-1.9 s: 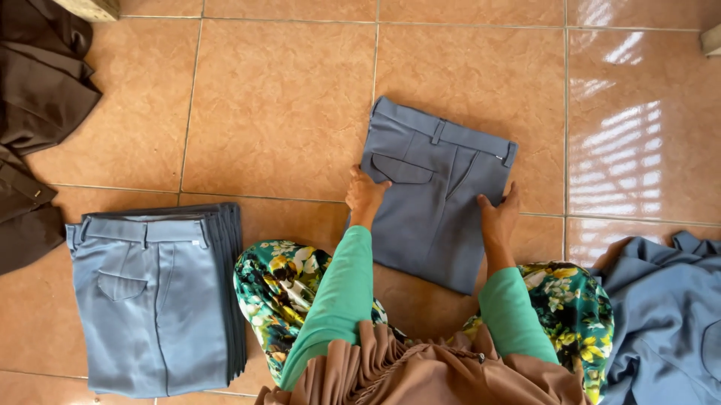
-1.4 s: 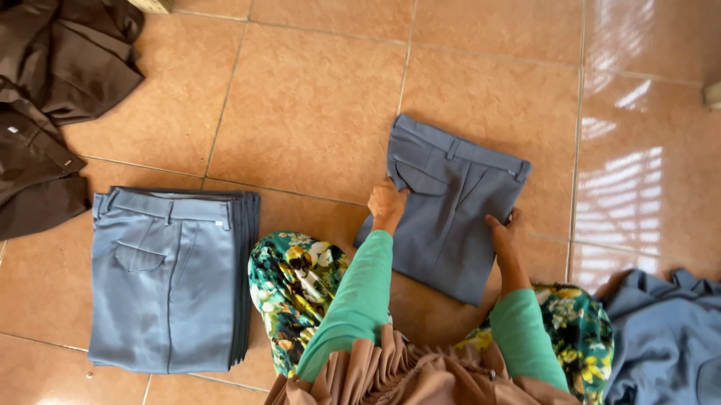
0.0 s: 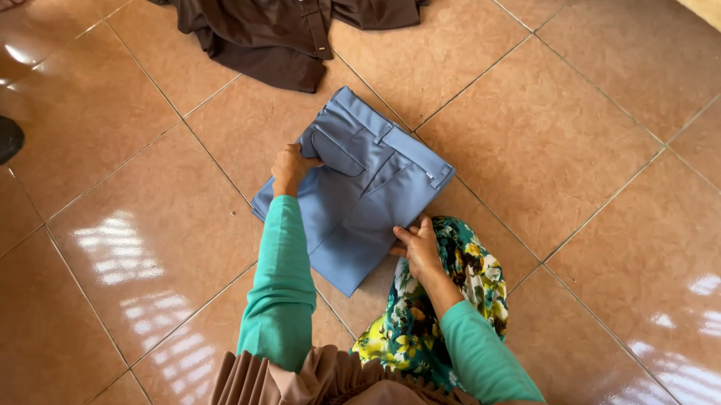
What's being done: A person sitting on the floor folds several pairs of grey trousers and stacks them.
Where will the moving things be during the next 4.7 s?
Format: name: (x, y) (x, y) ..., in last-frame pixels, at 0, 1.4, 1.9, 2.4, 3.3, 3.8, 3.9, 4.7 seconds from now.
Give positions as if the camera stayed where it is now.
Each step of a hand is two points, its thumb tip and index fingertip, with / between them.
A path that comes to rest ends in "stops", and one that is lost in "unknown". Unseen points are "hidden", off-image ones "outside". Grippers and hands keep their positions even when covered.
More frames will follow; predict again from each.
grey trousers: (353, 189) (387, 190) stops
left hand: (322, 167)/(301, 154) (519, 222)/(517, 191) (586, 288)/(597, 258) (665, 378)/(689, 355) outside outside outside outside
right hand: (395, 227)/(419, 213) (525, 221)/(548, 202) (606, 295)/(637, 286) (699, 404)/outside outside outside outside outside

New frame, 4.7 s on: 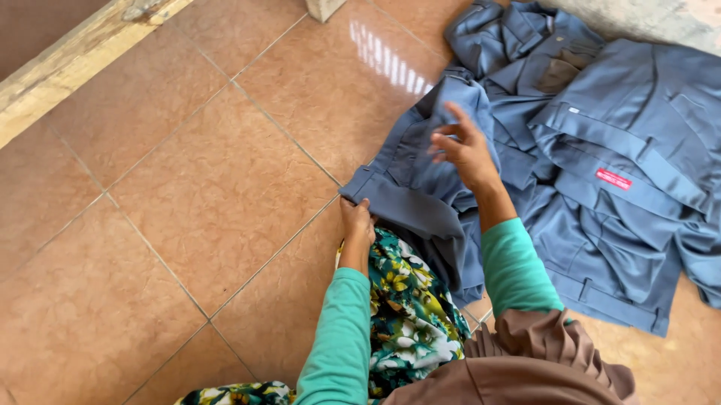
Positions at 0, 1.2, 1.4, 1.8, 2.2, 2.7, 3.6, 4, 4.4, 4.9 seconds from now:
grey trousers: (434, 174) (418, 172) (416, 169) (411, 171) (368, 167) (326, 192) (269, 242) (268, 247) (272, 241) (241, 265)
left hand: (366, 195)/(341, 188) (339, 194)/(336, 193) (329, 186)/(329, 184) (329, 174)/(326, 189) (276, 195)/(275, 209) (206, 281)/(209, 286) (213, 326)/(236, 335) (213, 322)/(241, 337) (240, 301)/(256, 309) (175, 353)/(198, 357)
right hand: (438, 137)/(452, 107) (367, 208)/(359, 198) (373, 205)/(371, 209) (383, 226)/(393, 216) (352, 213)/(360, 210) (271, 242)/(268, 239) (263, 296)/(257, 292) (273, 314)/(277, 313) (279, 316)/(269, 304) (266, 316)/(250, 317)

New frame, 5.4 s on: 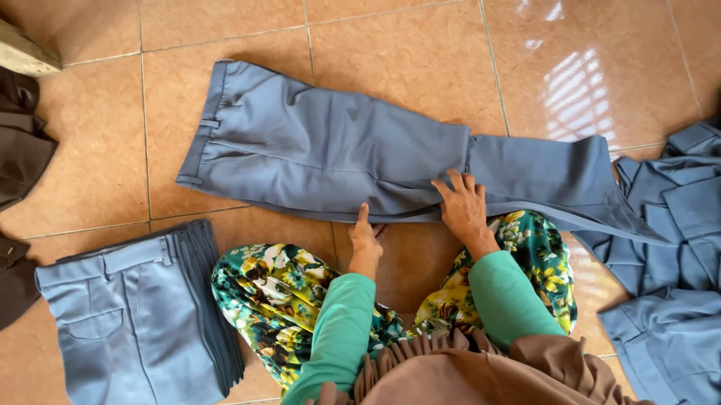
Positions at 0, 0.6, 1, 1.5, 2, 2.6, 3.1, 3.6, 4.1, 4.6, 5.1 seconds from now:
grey trousers: (389, 160) (395, 160) (365, 146) (339, 162) (335, 159) (307, 151) (312, 143) (316, 147) (315, 152) (316, 158) (360, 155)
left hand: (363, 201)/(359, 220) (354, 185)/(362, 197) (265, 174)/(281, 169) (323, 198)/(324, 220) (360, 203)/(344, 183) (322, 197)/(309, 174) (310, 191)/(315, 178) (317, 207)/(323, 198) (321, 219)/(326, 214) (332, 204)/(325, 183) (377, 199)/(365, 167)
right hand: (446, 200)/(436, 183) (439, 229)/(445, 214) (435, 201)/(422, 192) (406, 222)/(396, 211) (475, 179)/(490, 160) (455, 148)/(464, 128) (454, 126)/(467, 122) (478, 158)/(488, 142) (482, 165)/(486, 154) (470, 157)/(488, 151) (552, 144)/(553, 119)

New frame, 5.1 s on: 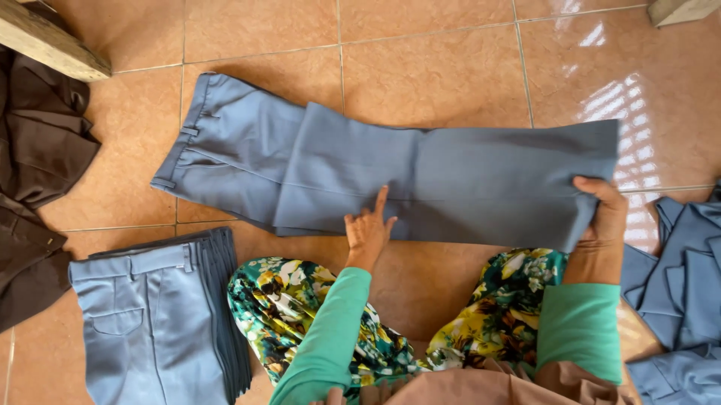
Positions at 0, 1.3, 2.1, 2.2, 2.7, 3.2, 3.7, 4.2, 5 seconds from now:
grey trousers: (377, 174) (354, 164) (360, 170) (363, 166) (359, 164) (359, 167) (358, 170) (392, 174) (401, 176)
left hand: (392, 217)/(382, 185) (377, 192)/(370, 195) (348, 219)/(347, 213) (350, 226)/(350, 220) (350, 222)/(349, 220) (353, 236)/(348, 233) (366, 225)/(362, 204) (394, 226)/(389, 203) (346, 190)/(338, 198)
right hand: (574, 181)/(577, 155) (464, 184)/(468, 168) (500, 187)/(513, 189) (502, 186)/(519, 183) (412, 232)/(411, 223) (419, 235)/(421, 231) (500, 192)/(526, 178) (553, 187)/(551, 155) (387, 187)/(397, 164)

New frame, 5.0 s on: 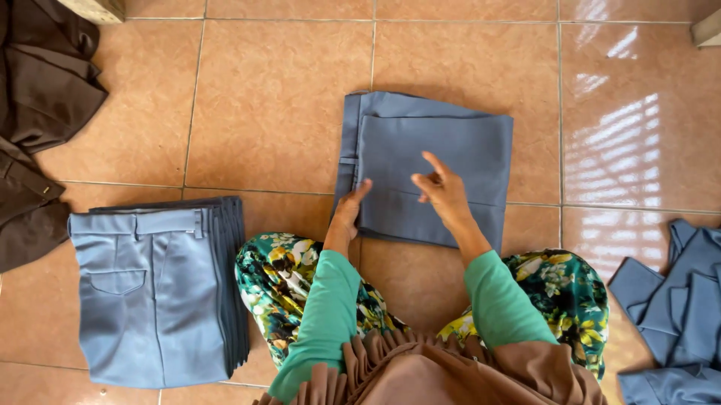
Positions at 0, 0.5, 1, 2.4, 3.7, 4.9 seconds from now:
left hand: (369, 176)/(357, 184) (376, 195)/(355, 196) (362, 200)/(354, 207) (340, 208)/(327, 198) (444, 207)/(443, 228) (437, 242)/(432, 216)
right hand: (415, 178)/(427, 156) (477, 213)/(484, 198) (474, 219)/(478, 203) (444, 232)/(461, 204) (448, 218)/(450, 219) (497, 182)/(506, 174)

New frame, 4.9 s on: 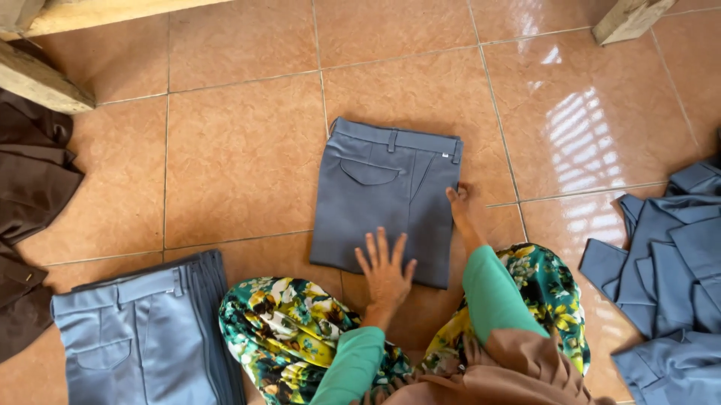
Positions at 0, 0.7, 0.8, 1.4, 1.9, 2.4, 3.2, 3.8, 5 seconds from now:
grey trousers: (389, 200) (393, 195) (391, 195) (394, 192) (393, 192) (403, 194) (398, 196) (111, 305) (111, 385)
left hand: (411, 260)/(401, 236) (427, 240)/(423, 213) (418, 223)/(417, 197) (344, 187)/(333, 167) (387, 230)/(378, 208) (355, 197)/(326, 190) (356, 191)/(335, 192) (61, 324)/(24, 332) (108, 335)/(66, 336)
right hand: (457, 195)/(464, 187) (452, 163)/(470, 151) (431, 173)/(448, 154) (420, 188)/(437, 168) (421, 190)/(436, 169) (435, 187)/(451, 167) (434, 188)/(446, 180) (151, 287)/(181, 254) (151, 306)/(137, 281)

